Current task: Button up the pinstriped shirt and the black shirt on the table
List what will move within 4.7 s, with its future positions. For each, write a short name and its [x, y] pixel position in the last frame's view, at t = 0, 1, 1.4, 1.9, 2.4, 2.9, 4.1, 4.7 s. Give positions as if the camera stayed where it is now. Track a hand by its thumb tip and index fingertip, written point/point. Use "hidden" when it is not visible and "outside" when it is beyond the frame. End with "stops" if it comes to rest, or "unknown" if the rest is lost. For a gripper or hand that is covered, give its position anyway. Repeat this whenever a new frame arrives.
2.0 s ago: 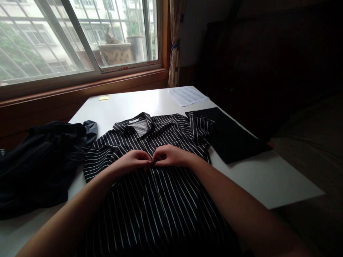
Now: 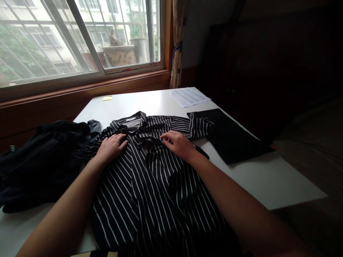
black pinstriped shirt: [149, 164] [154, 154] [153, 152] stops
left hand: [127, 142]/[126, 136] [135, 128]/[136, 123] [135, 127]/[137, 120] [155, 146]/[151, 151] [154, 148]/[152, 149] stops
right hand: [164, 141]/[161, 139] [176, 132]/[173, 126] [176, 132]/[173, 125] [176, 133]/[173, 126] [178, 133]/[174, 128] [171, 135]/[169, 136] [155, 148]/[155, 145] [156, 148]/[156, 146]

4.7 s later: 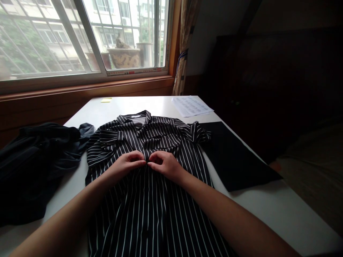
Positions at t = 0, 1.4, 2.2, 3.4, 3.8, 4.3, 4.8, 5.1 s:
left hand: [146, 162]/[144, 164] [148, 162]/[147, 165] [147, 163]/[147, 166] [147, 160]/[146, 164] [144, 156]/[143, 159] [140, 155]/[140, 157] [139, 154]/[138, 154] [145, 166]/[136, 173]
right hand: [150, 165]/[150, 162] [150, 166]/[151, 165] [150, 167]/[146, 162] [154, 162]/[151, 162] [158, 160]/[156, 160] [148, 178]/[141, 173] [147, 181]/[145, 180] [150, 177]/[147, 178]

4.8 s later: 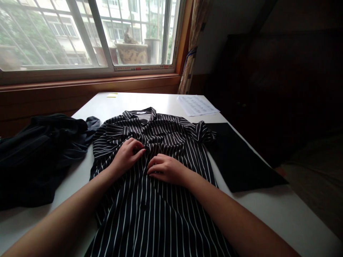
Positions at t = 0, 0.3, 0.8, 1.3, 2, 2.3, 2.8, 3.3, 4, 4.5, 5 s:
left hand: [144, 150]/[143, 149] [150, 161]/[140, 167] [147, 176]/[146, 173] [145, 175]/[147, 168] [147, 163]/[146, 158] [150, 165]/[146, 166] [149, 173]/[148, 172] [148, 169]/[147, 168] [149, 167]/[147, 168] [149, 168]/[147, 168] [148, 166]/[149, 166]
right hand: [151, 176]/[149, 175] [154, 172]/[151, 173] [156, 169]/[153, 169] [156, 169]/[153, 169] [156, 168]/[154, 168] [156, 167]/[154, 167] [156, 167]/[154, 167] [152, 171]/[152, 169] [152, 168]/[153, 168] stops

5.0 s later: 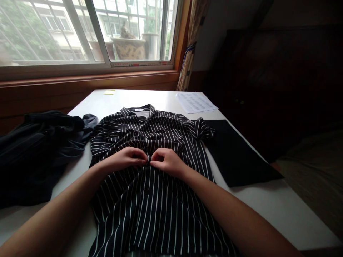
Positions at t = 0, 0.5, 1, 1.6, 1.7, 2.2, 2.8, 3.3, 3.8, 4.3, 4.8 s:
left hand: [147, 163]/[148, 162] [147, 164]/[147, 162] [148, 164]/[148, 163] [148, 163]/[148, 164] [148, 164]/[147, 164] [148, 163]/[148, 164] [148, 165]/[148, 165] [147, 167]/[148, 164] [146, 164]/[144, 162] [146, 162]/[144, 160] [143, 151]/[141, 150]
right hand: [152, 163]/[152, 164] [150, 163]/[152, 163] [150, 165]/[152, 165] [150, 167]/[150, 160] [150, 166]/[148, 157] [151, 166]/[150, 165] [153, 165]/[152, 164] [153, 165]/[153, 164] [155, 163]/[154, 163] [157, 161]/[157, 161] [160, 154]/[156, 152]

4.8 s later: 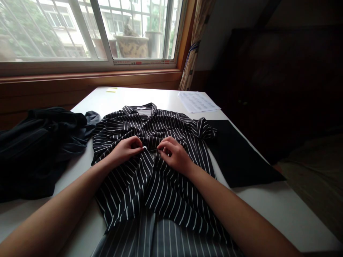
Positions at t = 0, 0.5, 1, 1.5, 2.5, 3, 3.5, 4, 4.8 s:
left hand: [145, 149]/[142, 148] [144, 151]/[143, 149] [144, 151]/[143, 150] [144, 149]/[143, 148] [156, 162]/[155, 164] [156, 163]/[155, 164] [155, 163]/[154, 165] stops
right hand: [162, 152]/[158, 150] [164, 170]/[150, 168] [160, 171]/[152, 167] [160, 169]/[157, 168] [163, 153]/[167, 149] [158, 168]/[158, 165] stops

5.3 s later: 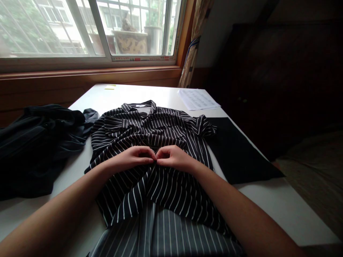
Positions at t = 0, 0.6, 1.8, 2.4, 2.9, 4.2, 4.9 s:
right hand: [157, 163]/[156, 162] [157, 163]/[157, 162] [155, 165]/[157, 163] [158, 161]/[159, 161] [159, 163]/[156, 163] [159, 161]/[160, 161] [164, 154]/[164, 152]

